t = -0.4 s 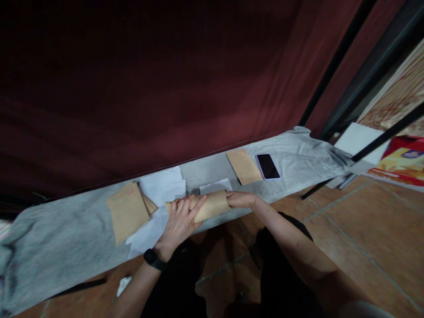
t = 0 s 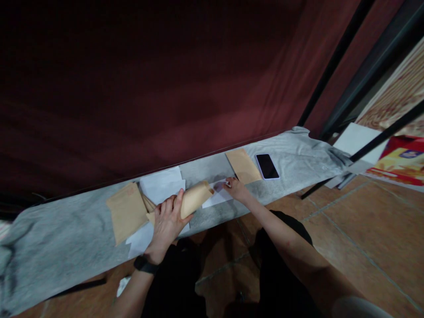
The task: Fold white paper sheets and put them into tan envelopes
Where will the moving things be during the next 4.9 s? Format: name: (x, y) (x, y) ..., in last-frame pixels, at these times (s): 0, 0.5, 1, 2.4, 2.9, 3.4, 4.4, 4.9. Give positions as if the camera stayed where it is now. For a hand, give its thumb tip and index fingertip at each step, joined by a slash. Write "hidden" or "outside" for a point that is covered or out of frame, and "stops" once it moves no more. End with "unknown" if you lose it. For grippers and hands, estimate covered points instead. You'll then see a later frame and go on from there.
tan envelope: (184, 204) (183, 206) (182, 208) (192, 205) (193, 204) (199, 180) (210, 186) (210, 185)
folded white paper: (217, 193) (216, 193) (215, 171) (212, 187) (212, 188) hidden hidden hidden
left hand: (190, 212)/(181, 191) (189, 218)/(177, 195) (190, 216)/(175, 193) (200, 217)/(185, 193) (200, 218)/(186, 194) (199, 191)/(200, 190) unknown
right hand: (223, 186)/(223, 183) (225, 192)/(228, 185) (229, 172)/(228, 171) (210, 196)/(209, 197) (209, 196)/(209, 190) (218, 184)/(217, 183) (216, 201)/(212, 190) (221, 193)/(217, 185)

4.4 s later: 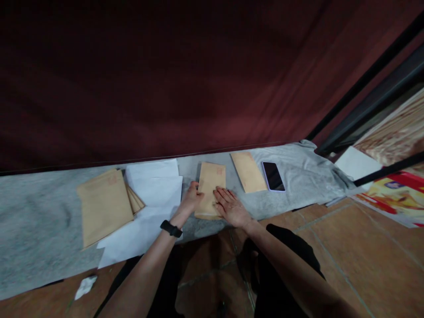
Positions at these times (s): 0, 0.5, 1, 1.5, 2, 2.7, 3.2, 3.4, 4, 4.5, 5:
right hand: (216, 206)/(213, 193) (222, 198)/(218, 188) (216, 179)/(214, 169) (210, 188)/(208, 179) (206, 207)/(204, 198) (216, 182)/(215, 172) (216, 191)/(214, 179) (216, 200)/(214, 187) (215, 223)/(211, 204) (217, 229)/(213, 211) (219, 229)/(214, 213)

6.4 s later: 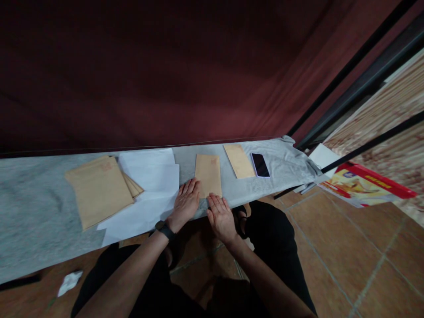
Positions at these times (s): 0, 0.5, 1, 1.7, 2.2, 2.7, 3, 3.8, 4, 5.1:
left hand: (197, 194)/(200, 183) (212, 206)/(216, 194) (203, 202)/(201, 191) (205, 192)/(204, 181) (208, 193)/(205, 181) (201, 193)/(196, 182) (206, 186)/(207, 176) (213, 177)/(216, 169) (214, 184)/(218, 175) (222, 214)/(221, 195)
right hand: (208, 212)/(207, 198) (218, 211)/(215, 198) (218, 209)/(214, 198) (212, 197)/(212, 193) (209, 194)/(211, 197) (213, 201)/(210, 189) (212, 204)/(211, 190) (214, 202)/(212, 192) (218, 199)/(215, 188) (209, 179)/(205, 173)

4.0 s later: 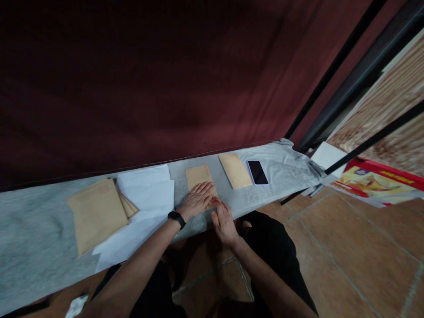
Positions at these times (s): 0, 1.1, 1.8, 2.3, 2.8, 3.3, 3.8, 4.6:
left hand: (210, 197)/(214, 187) (219, 230)/(217, 208) (219, 232)/(217, 208) (216, 232)/(212, 210) (212, 227)/(208, 209) (213, 229)/(209, 209) (204, 218)/(206, 205) (201, 188)/(194, 179)
right hand: (213, 214)/(210, 202) (204, 192)/(201, 186) (210, 201)/(206, 193) (216, 218)/(213, 203) (214, 208)/(209, 201) (203, 188)/(202, 179) (210, 204)/(208, 192) (211, 221)/(211, 204)

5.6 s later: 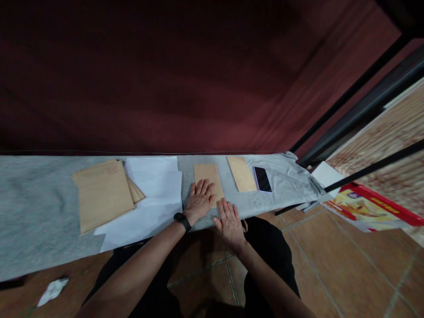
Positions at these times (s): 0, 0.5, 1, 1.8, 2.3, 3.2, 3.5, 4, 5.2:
tan envelope: (209, 185) (208, 185) (208, 184) (241, 169) (241, 173) stops
white paper sheet: (144, 208) (144, 208) (144, 208) (144, 208) (144, 208) (144, 208) (144, 208) (142, 212) (202, 184)
left hand: (213, 196)/(213, 185) (208, 212)/(203, 197) (213, 218)/(205, 198) (212, 210)/(212, 194) (210, 211)/(210, 197) (206, 213)/(206, 201) (186, 208)/(180, 193) (181, 210)/(179, 195) (181, 184)/(191, 182)
right hand: (215, 219)/(218, 203) (221, 214)/(223, 202) (221, 199)/(223, 199) (252, 182)/(254, 181) (256, 188)/(258, 179) (236, 184)/(239, 177) (214, 199)/(214, 188) (185, 190)/(183, 189) (203, 205)/(196, 206)

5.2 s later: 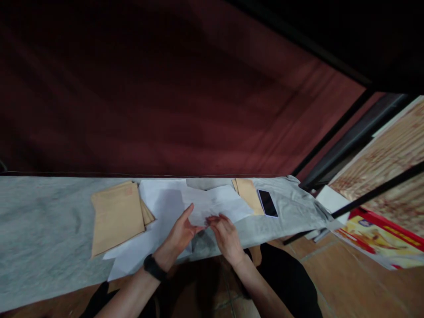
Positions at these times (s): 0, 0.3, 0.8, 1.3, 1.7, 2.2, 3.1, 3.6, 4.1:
white paper sheet: (213, 206) (216, 211) (209, 213) (215, 212) (214, 208) (219, 210) (223, 212) stops
left hand: (194, 206)/(201, 204) (198, 219)/(198, 211) (185, 212)/(186, 208) (200, 226)/(196, 221) (204, 226)/(200, 218) (209, 221)/(209, 211) (227, 200)/(227, 193) (213, 197)/(209, 192) (203, 240)/(215, 229)
right hand: (213, 228)/(207, 228) (221, 235)/(213, 225) (234, 218)/(222, 220) (240, 224)/(235, 215) (230, 240)/(222, 228) (237, 240)/(227, 230) (235, 242)/(226, 233) (236, 239)/(227, 232) (237, 238)/(229, 231)

